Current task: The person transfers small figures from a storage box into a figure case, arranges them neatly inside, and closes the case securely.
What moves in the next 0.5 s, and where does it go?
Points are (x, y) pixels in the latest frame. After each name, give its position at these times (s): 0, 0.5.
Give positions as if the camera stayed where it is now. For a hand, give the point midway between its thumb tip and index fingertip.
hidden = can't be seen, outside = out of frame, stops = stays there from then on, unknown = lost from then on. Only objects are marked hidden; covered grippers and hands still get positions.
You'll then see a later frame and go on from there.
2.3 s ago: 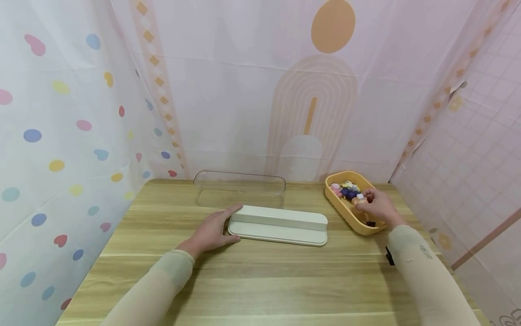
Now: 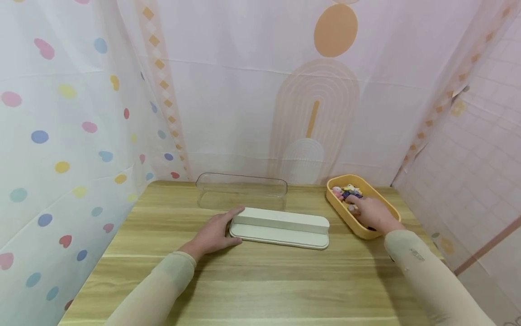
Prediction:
orange and white figurine: (353, 208) (366, 186)
right hand: (336, 205) (350, 185)

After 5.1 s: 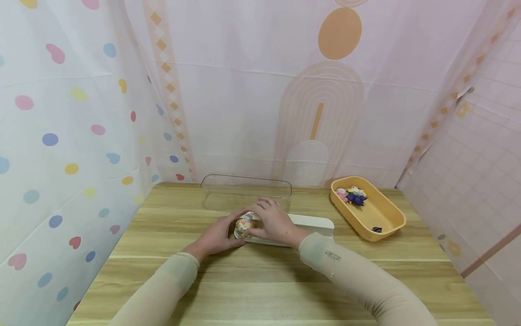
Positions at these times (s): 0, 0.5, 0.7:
right hand: (235, 219) (250, 209) (259, 203)

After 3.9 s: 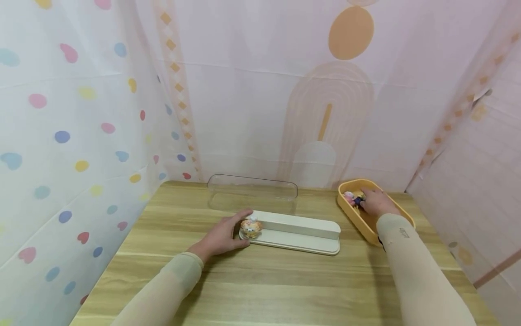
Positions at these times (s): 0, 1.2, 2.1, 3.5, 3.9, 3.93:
yellow and white figurine: (361, 194) (374, 212) (376, 209) (376, 200) (373, 183) (373, 182)
right hand: (348, 196) (358, 215) (358, 211) (357, 199) (356, 181) (356, 181)

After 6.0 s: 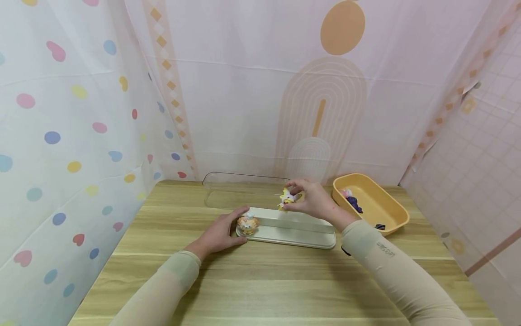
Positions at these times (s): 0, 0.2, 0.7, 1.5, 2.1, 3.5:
yellow and white figurine: (287, 198) (282, 204) (272, 219) (268, 223) stops
right hand: (272, 197) (267, 202) (255, 216) (252, 223) (252, 222) (348, 176)

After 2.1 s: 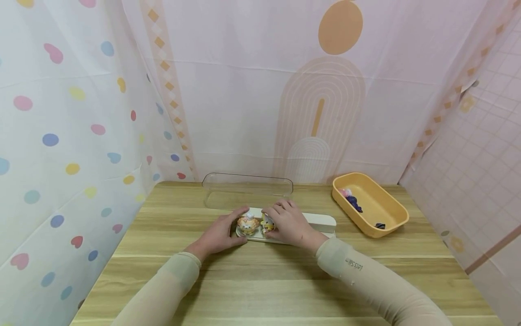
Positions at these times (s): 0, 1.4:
right hand: (252, 222) (348, 175)

